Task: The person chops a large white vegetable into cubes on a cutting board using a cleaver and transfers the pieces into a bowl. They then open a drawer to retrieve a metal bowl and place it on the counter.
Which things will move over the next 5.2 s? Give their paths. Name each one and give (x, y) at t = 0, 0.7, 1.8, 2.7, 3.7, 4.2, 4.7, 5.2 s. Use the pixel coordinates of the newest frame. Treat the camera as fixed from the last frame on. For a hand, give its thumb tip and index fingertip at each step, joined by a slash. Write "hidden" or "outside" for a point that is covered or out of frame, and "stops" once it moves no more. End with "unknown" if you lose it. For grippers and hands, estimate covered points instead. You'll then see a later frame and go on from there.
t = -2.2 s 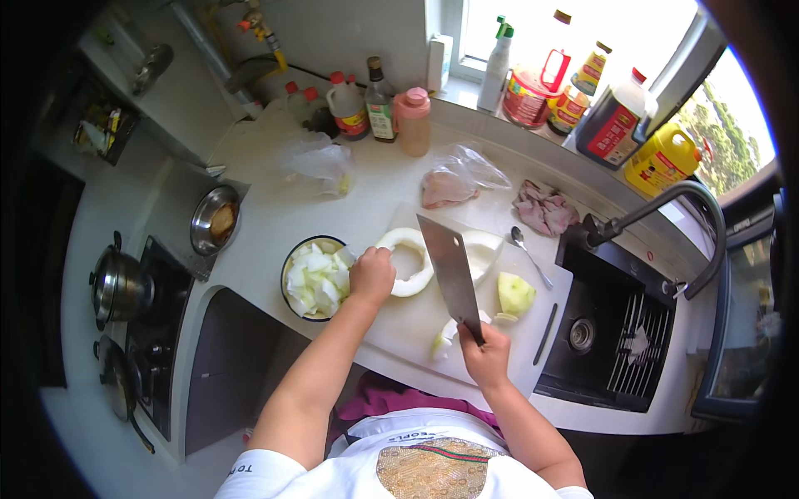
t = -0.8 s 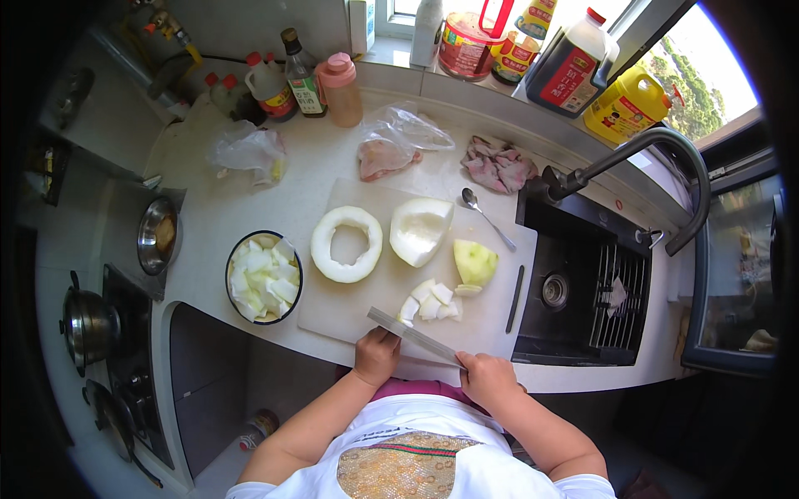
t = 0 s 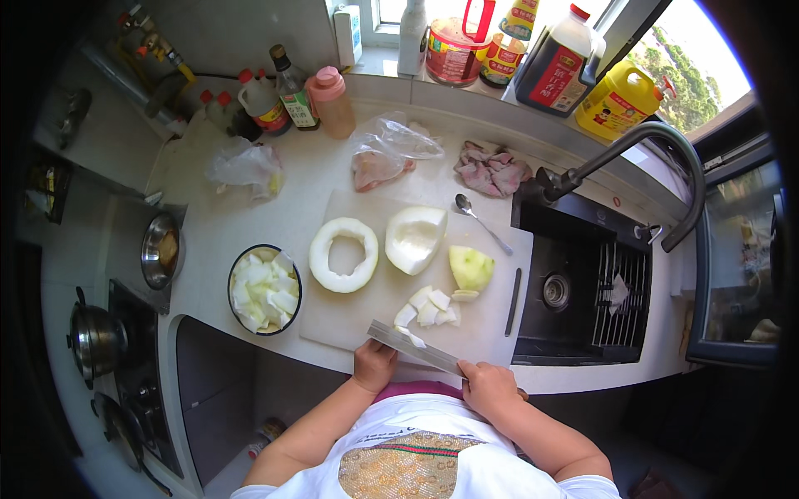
steel cleaver: (419, 349) (402, 331) (385, 326) (389, 332) (399, 345) (391, 326) (407, 344) (385, 325)
small pale melon strip: (406, 336) (398, 332) (389, 330) (392, 335) (398, 344) hidden hidden hidden
right hand: (466, 380)/(461, 370) (444, 360)/(440, 356) (429, 354)/(427, 347) (433, 361)/(430, 354) (445, 376)/(442, 367) (434, 353)/(428, 345) (453, 374)/(446, 364) (428, 350)/(424, 345)

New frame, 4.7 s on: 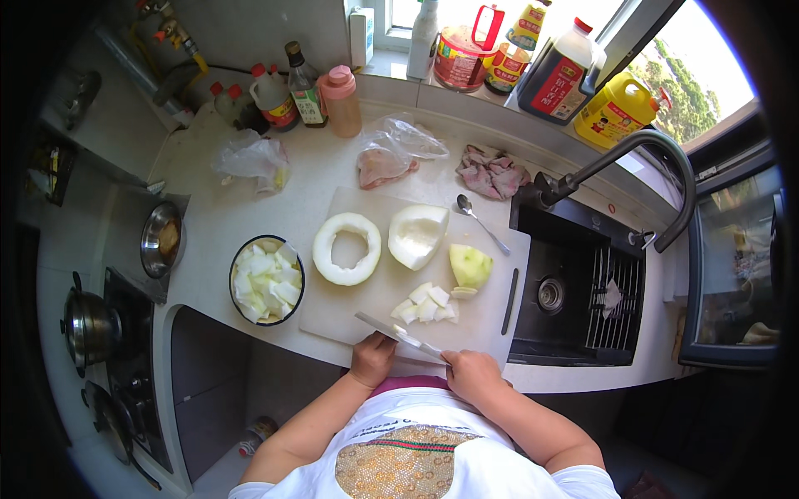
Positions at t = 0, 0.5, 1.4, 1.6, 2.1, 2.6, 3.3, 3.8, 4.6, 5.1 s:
steel cleaver: (406, 339) (385, 320) (376, 323) (386, 324) (395, 334) (377, 326) (390, 329) (386, 323) (370, 321) (397, 337)
right hand: (451, 369)/(443, 360) (427, 345)/(422, 340) (421, 349)/(416, 344) (427, 348)/(424, 343) (440, 360)/(433, 353) (418, 349)/(413, 343) (433, 356)/(429, 352) (429, 353)/(422, 345) (412, 346)/(406, 339) (440, 363)/(434, 355)

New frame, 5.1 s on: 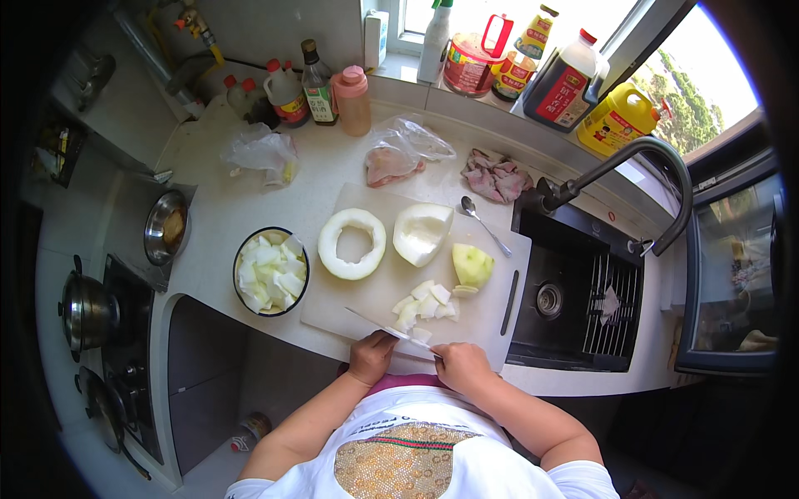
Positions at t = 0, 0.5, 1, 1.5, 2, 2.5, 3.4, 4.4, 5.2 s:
steel cleaver: (397, 333) (379, 320) (394, 332) (376, 323) (391, 332) (378, 322) (386, 325) (404, 294) (431, 338)
left hand: (393, 341)/(397, 337) (390, 342)/(396, 338) (392, 341)/(396, 337) (389, 343)/(394, 338) (391, 342)/(393, 341) (391, 342)/(395, 339) (392, 342)/(395, 340) (415, 331)/(414, 326) (421, 341)/(412, 307)
right hand: (440, 361)/(433, 353) (419, 348)/(416, 344) (436, 361)/(429, 354) (414, 350)/(411, 346) (430, 360)/(424, 353) (416, 351)/(414, 349) (426, 355)/(421, 352) (435, 333)/(435, 334) (456, 336)/(461, 336)

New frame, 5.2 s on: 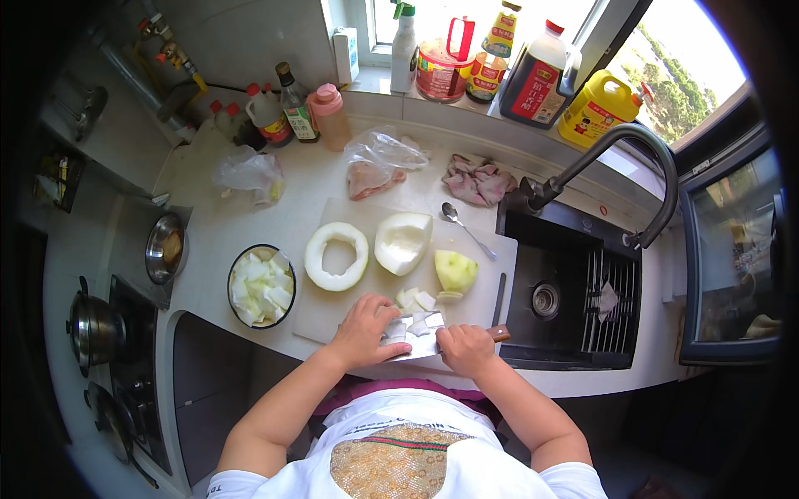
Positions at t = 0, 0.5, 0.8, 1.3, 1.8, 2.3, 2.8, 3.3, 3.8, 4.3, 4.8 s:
steel cleaver: (417, 344) (419, 342) (417, 344) (416, 347) (436, 363) (436, 323) (436, 326) (495, 296) (496, 300) (446, 315) (398, 333)
peeled pale green melon chunk: (456, 269) (456, 269) (456, 269) (456, 269) (456, 269) (456, 269) (456, 269) (460, 274) (457, 285) (424, 307) (389, 329)
pile of white melon slices: (415, 314) (419, 312) (416, 305) (415, 297) (409, 309) (420, 293) (430, 293) stops
left hand: (406, 348)/(395, 314) (406, 336)/(404, 324) (414, 315)/(404, 300) (411, 299)/(401, 289) (370, 327)/(371, 325) (376, 290)/(380, 284) (372, 289)/(372, 283) (454, 277)/(447, 253) (457, 304)/(451, 268) (366, 325)/(366, 306) (387, 358)/(393, 346)
right hand: (442, 341)/(447, 342) (458, 338)/(462, 341) (458, 342)/(464, 346) (458, 347)/(463, 349) (477, 375)/(478, 369) (479, 343)/(480, 338) (477, 351)/(481, 346) (497, 343)/(503, 348) (496, 343)/(503, 349) (469, 351)/(477, 353) (441, 364)/(437, 352)

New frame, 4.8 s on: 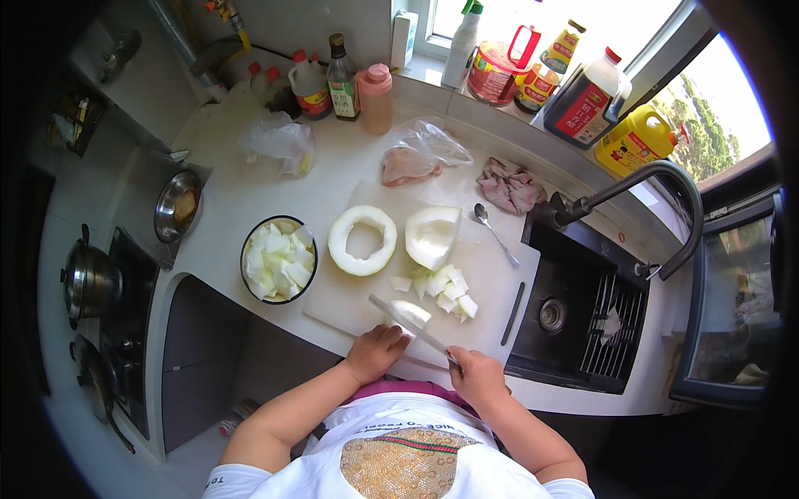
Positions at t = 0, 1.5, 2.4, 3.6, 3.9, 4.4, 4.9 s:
steel cleaver: (413, 327) (458, 318) (451, 323) (448, 324) (440, 329) (427, 337) (442, 336)
peeled pale green melon chunk: (404, 322) (424, 329) (420, 336) (418, 324) (413, 324) (417, 318) (425, 318)
white melon wedge: (413, 311) (413, 311) (411, 301) (364, 294) stops
left hand: (398, 351)/(406, 340) (431, 338)/(421, 313) (398, 317)/(399, 295) (421, 335)/(415, 310) (420, 334)/(413, 312) (408, 337)/(411, 327) (425, 338)/(429, 328)
right hand: (452, 364)/(450, 351) (476, 352)/(474, 336) (473, 358)/(472, 344) (472, 362)/(472, 346) unknown

